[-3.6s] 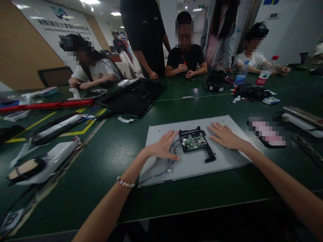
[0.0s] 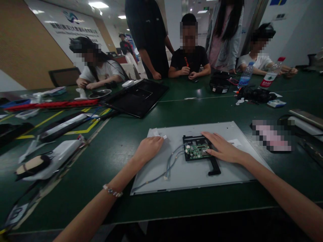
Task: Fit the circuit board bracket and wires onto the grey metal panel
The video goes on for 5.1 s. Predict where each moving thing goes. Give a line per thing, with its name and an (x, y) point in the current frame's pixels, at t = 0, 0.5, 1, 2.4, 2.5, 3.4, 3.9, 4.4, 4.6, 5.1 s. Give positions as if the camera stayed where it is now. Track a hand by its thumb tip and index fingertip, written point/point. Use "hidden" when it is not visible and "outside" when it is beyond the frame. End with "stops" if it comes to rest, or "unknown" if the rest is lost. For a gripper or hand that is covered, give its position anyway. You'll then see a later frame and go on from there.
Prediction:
long white tape strip: (156, 132) (154, 132) (159, 134) (159, 134) (159, 134) (159, 134) (155, 134) (171, 152) (171, 156) (175, 162)
short white tape strip: (165, 137) (167, 139) (180, 132) (200, 134) stops
left hand: (162, 143)/(162, 143) (167, 143)/(165, 138) (180, 133)/(181, 135) (196, 136)/(201, 137) (196, 137)/(201, 136) (166, 134)/(169, 127) (160, 140)/(160, 138) (166, 151)/(169, 151) (173, 166)/(177, 164) (174, 171)/(175, 161)

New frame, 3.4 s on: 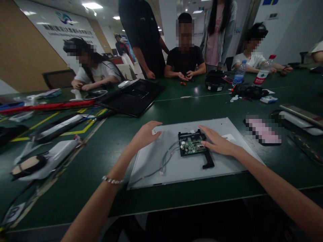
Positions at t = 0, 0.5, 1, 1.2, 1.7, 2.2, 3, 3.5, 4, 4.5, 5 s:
long white tape strip: (153, 132) (149, 131) (163, 147) (163, 151) (167, 157) (168, 159) (164, 156) (165, 156) (167, 157) (169, 158) (170, 158)
left hand: (160, 132)/(163, 125) (155, 137)/(156, 136) (160, 147)/(163, 147) (167, 162)/(172, 160) (168, 165)/(169, 156) (167, 167)/(171, 157) (167, 166)/(172, 157) (167, 167)/(172, 157) (169, 165)/(173, 157) (172, 162)/(168, 153) (172, 161)/(166, 148)
right hand: (203, 143)/(199, 126) (203, 143)/(199, 126) (204, 139)/(199, 124) (200, 145)/(193, 129) (181, 169)/(173, 163) (177, 164)/(174, 163) (177, 197)/(172, 168) (177, 197)/(173, 168) (179, 193)/(174, 170) (182, 190)/(175, 171) (234, 151)/(230, 138)

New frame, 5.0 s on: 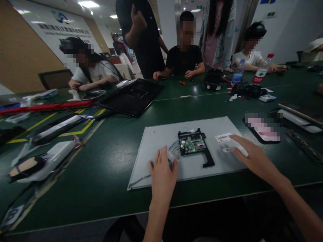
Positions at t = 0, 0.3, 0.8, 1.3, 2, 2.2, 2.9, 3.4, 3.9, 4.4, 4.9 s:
grey metal panel: (191, 152) (191, 152) (188, 151) (171, 150) (139, 150) (131, 150) (128, 149) stops
circuit board in black bracket with wires: (192, 144) (192, 144) (192, 144) (192, 144) (192, 144) (192, 144) (192, 144) (123, 134) stops
long white tape strip: (171, 157) (95, 158) (95, 158) (95, 158) (95, 158) (95, 158) (95, 158) (95, 158) (95, 158) (91, 142) (101, 123)
left hand: (173, 160)/(167, 148) (172, 159)/(169, 147) (181, 165)/(183, 154) (183, 166)/(187, 156) (182, 166)/(186, 156) (181, 167)/(185, 156) (147, 156)/(140, 143) (138, 138)/(128, 132) (123, 142)/(116, 133) (95, 153)/(99, 151) (96, 125)/(98, 123)
right hand: (234, 149)/(230, 137) (244, 145)/(243, 134) (235, 152)/(229, 138) (213, 153)/(206, 139) (177, 154)/(171, 141) (169, 156)/(165, 142) (162, 154)/(161, 142) stops

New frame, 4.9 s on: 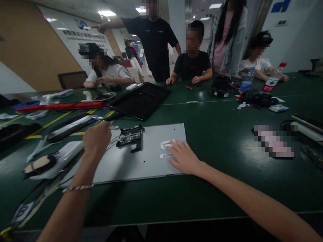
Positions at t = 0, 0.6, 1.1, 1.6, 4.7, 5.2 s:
grey metal panel: (134, 153) (134, 153) (134, 153) (134, 153) (160, 157) (170, 160)
long white tape strip: (114, 127) (128, 123) stops
left hand: (107, 127)/(109, 124) (127, 126)/(128, 124) (114, 132)/(110, 128) (131, 128)/(134, 123) (113, 137)/(113, 137) (121, 136)/(122, 137)

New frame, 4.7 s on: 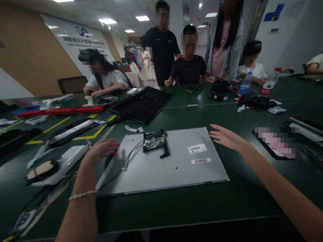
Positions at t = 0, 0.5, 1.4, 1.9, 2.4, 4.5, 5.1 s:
grey metal panel: (165, 160) (175, 162) (195, 163) (197, 162) (198, 160) (202, 164) (202, 164)
left hand: (116, 140)/(116, 141) (125, 140)/(125, 141) (143, 138)/(142, 140) (148, 142)/(146, 141) (146, 148)/(148, 146) (150, 153)/(155, 144) (143, 129)/(153, 130)
right hand: (214, 126)/(210, 125) (226, 127)/(222, 126) unknown

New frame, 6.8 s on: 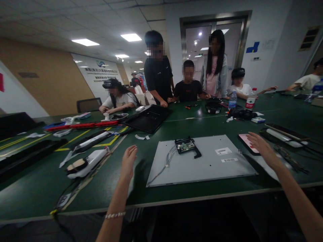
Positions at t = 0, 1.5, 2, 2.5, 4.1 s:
smartphone with pink screen: (248, 143) (248, 143) (261, 140) stops
left hand: (138, 149)/(137, 146) (127, 163)/(133, 157) (131, 163)/(134, 157) (135, 163)/(136, 157) (149, 164)/(147, 158)

